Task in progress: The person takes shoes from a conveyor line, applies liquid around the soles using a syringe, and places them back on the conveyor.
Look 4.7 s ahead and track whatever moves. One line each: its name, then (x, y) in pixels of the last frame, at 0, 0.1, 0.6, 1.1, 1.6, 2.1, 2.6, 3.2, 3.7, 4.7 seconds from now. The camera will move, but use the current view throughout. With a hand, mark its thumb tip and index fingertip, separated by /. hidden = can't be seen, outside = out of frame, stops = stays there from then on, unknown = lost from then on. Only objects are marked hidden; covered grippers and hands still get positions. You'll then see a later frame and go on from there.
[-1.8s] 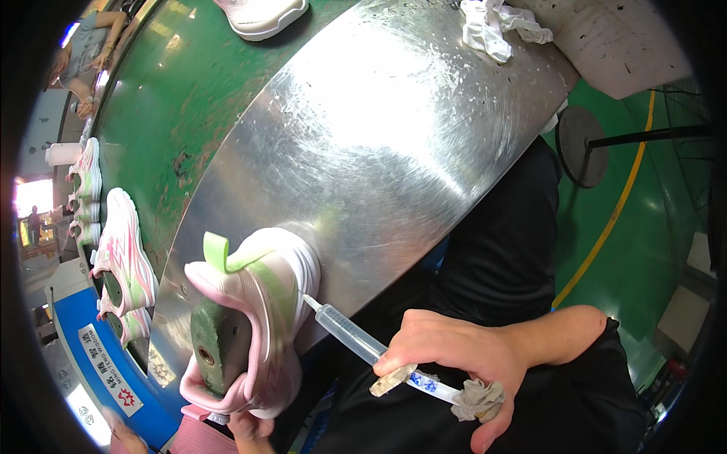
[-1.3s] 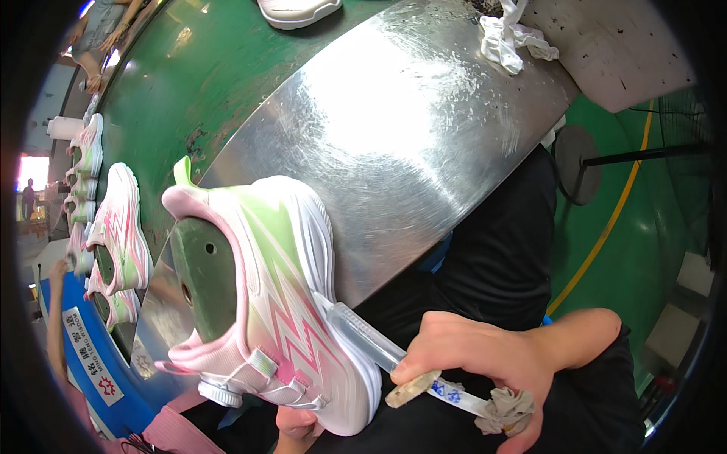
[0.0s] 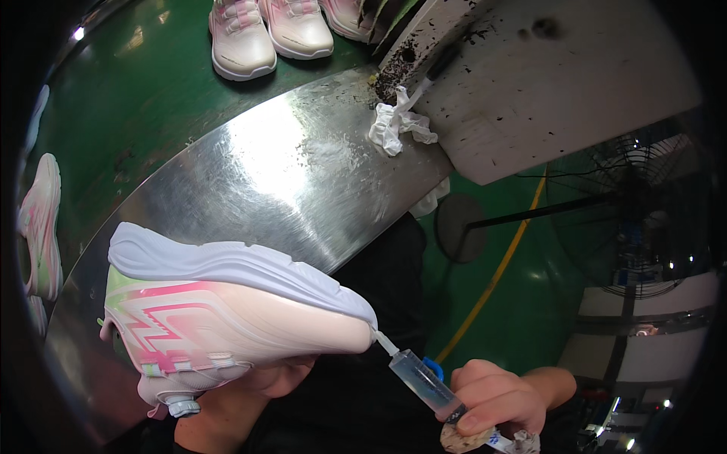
clear syringe with wrapped plunger: (440, 400) (436, 401) (398, 401) (387, 395) (379, 391) (366, 206) (324, 174) (325, 171) (327, 172) (341, 220)
pink and white sneaker: (227, 316) (226, 317) (222, 287) (208, 277) (201, 272) (181, 319) (212, 48) stops
pink and white sneaker: (41, 227) (41, 227) (41, 227) (41, 227) (41, 227) (41, 227) (41, 227) (51, 210) (92, 275) (118, 288)
left hand: (295, 330)/(306, 277) (296, 328)/(302, 270) (295, 340)/(298, 287) (275, 333)/(312, 299) (277, 325)/(307, 283) (221, 423)/(220, 363) (191, 129)/(206, 125) (50, 253)/(45, 240) (113, 359)/(71, 323) (65, 272)/(79, 185)
right hand: outside/(461, 431) outside/(455, 434) (405, 451)/(391, 429) (379, 419)/(370, 423) outside/(378, 422) (333, 290)/(361, 213) (302, 258)/(326, 176) (295, 258)/(320, 178) (301, 265)/(325, 179) (440, 347)/(363, 199)

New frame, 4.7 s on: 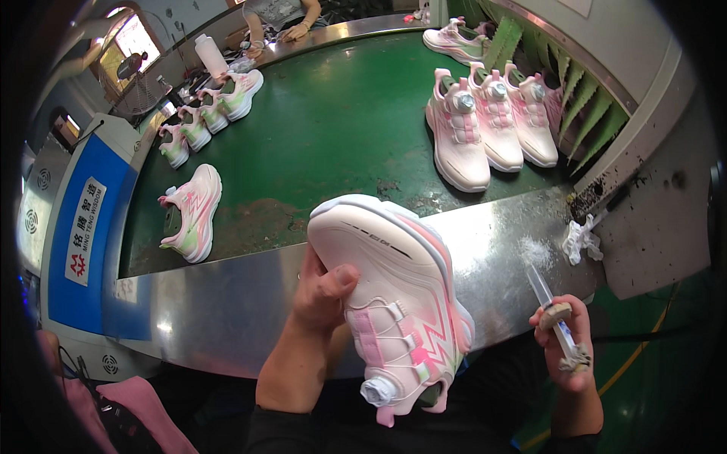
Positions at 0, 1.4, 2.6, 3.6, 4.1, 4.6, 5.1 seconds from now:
clear syringe with wrapped plunger: (548, 304) (501, 377) (484, 342) (493, 385) (492, 383) (484, 369) (466, 371)
pink and white sneaker: (392, 301) (283, 330) (397, 287) (388, 300) (390, 300) (339, 318) (311, 324)
left hand: (350, 271)/(361, 210) (382, 363)/(360, 279) (298, 261)/(340, 235) (294, 230)/(329, 216) (303, 225)/(338, 221) (267, 331)/(269, 292) (240, 349)/(250, 322)
right hand: (576, 388)/(557, 294) (659, 398)/(530, 368) (591, 386)/(499, 338) (574, 428)/(507, 390) (562, 431)/(503, 387) (540, 432)/(486, 376) (506, 448)/(468, 374)

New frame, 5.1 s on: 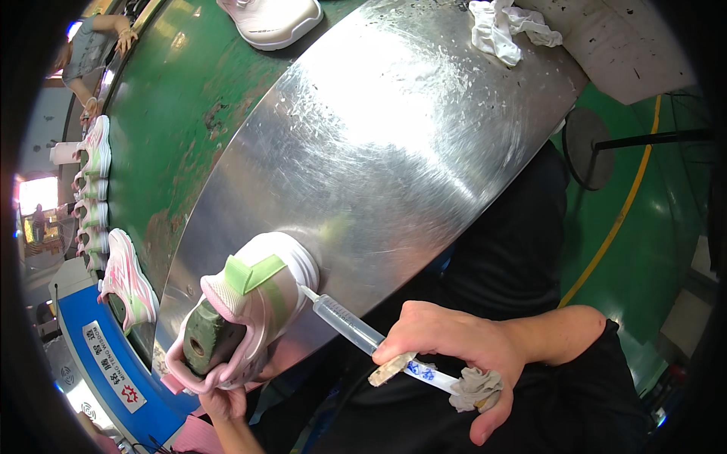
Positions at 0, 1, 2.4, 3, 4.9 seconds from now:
clear syringe with wrapped plunger: (370, 343) (387, 416) (530, 434) (500, 403) (363, 183)
pink and white sneaker: (241, 312) (268, 337) (305, 311) (276, 289) (211, 28)
left hand: (206, 377)/(198, 347) (323, 418)/(343, 357) (414, 352)/(400, 233) (364, 341)/(417, 293) (144, 270)/(136, 260)
right hand: (478, 446)/(373, 350) outside/(393, 437) outside (481, 431)/(472, 436) (357, 248)/(347, 151)

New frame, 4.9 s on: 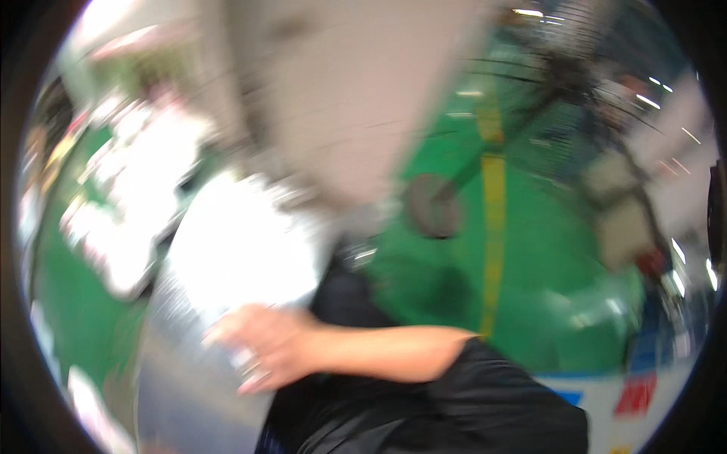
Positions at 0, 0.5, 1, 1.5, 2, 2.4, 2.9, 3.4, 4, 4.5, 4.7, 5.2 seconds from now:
clear syringe with wrapped plunger: (233, 346) (242, 322) (237, 322) (265, 310) (250, 357) (209, 425) outside outside outside (214, 442) (220, 439) (265, 452)
pink and white sneaker: (97, 414) (101, 416) (139, 425) (130, 409) (156, 409) (184, 446) outside outside outside (158, 452) (177, 439) (196, 435)
right hand: (250, 384)/(215, 333) (267, 379)/(237, 326) (257, 386)/(230, 321) (279, 377)/(251, 289) (297, 420)/(240, 335) outside/(185, 427) unknown

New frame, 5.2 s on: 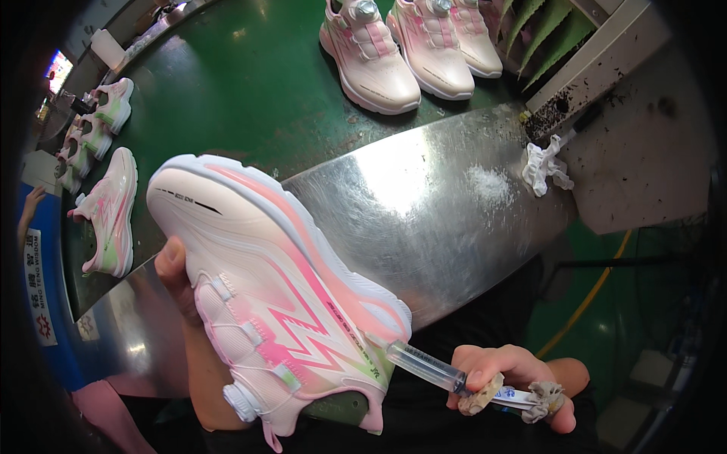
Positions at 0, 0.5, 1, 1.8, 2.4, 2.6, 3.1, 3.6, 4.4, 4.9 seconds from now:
clear syringe with wrapped plunger: (448, 377) (460, 378) (454, 361) (415, 365) (419, 403) (442, 422) (521, 438) (543, 424) (499, 410) (486, 415)
pink and white sneaker: (278, 297) (281, 293) (268, 306) (246, 329) (312, 345) (322, 346) (372, 357) (412, 350) (400, 315) (354, 300)
left hand: (170, 261)/(198, 245) (172, 254)/(200, 233) (185, 324)/(191, 290) (184, 385)/(189, 359) (307, 440)/(325, 393) (337, 439)/(357, 378) (408, 411)/(428, 341) (445, 382)/(455, 315) (433, 355)/(468, 320) (390, 327)/(423, 312)
right hand: (579, 422)/(467, 381) (573, 416)/(481, 383) (554, 409)/(467, 366) (483, 446)/(434, 380) outside/(435, 416) outside/(455, 434) unknown

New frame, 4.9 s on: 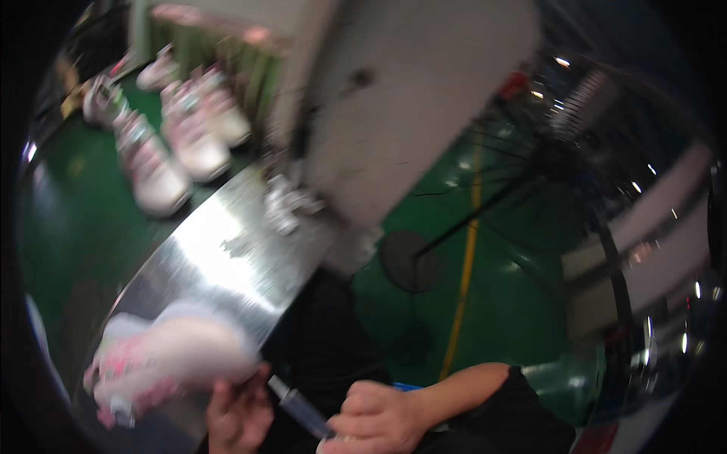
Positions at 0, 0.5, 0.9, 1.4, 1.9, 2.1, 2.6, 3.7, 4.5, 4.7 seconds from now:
clear syringe with wrapped plunger: (315, 420) (252, 291) (260, 280) (273, 257) (273, 230) (270, 228) (268, 232) (279, 253) (294, 241) (299, 238)
pink and white sneaker: (168, 361) (153, 340) (128, 197) hidden hidden hidden hidden hidden hidden hidden
pink and white sneaker: hidden hidden hidden hidden hidden hidden hidden (55, 315) (144, 349) (144, 349)
left hand: (219, 378)/(238, 360) (194, 446)/(209, 424) (138, 281)/(147, 266) (202, 387)/(165, 368) (199, 358)/(161, 340) (197, 355)/(160, 337) (200, 354)/(166, 336) (72, 334)/(47, 321) (170, 420)/(115, 380) (86, 349)/(78, 334)
right hand: outside/(327, 445) (263, 357)/(252, 297) (259, 336)/(250, 275) (284, 306)/(277, 237) (276, 264)/(274, 214) (272, 258)/(271, 211) (272, 262)/(269, 216) (280, 301)/(284, 239) (310, 274)/(294, 223) (322, 254)/(299, 217)

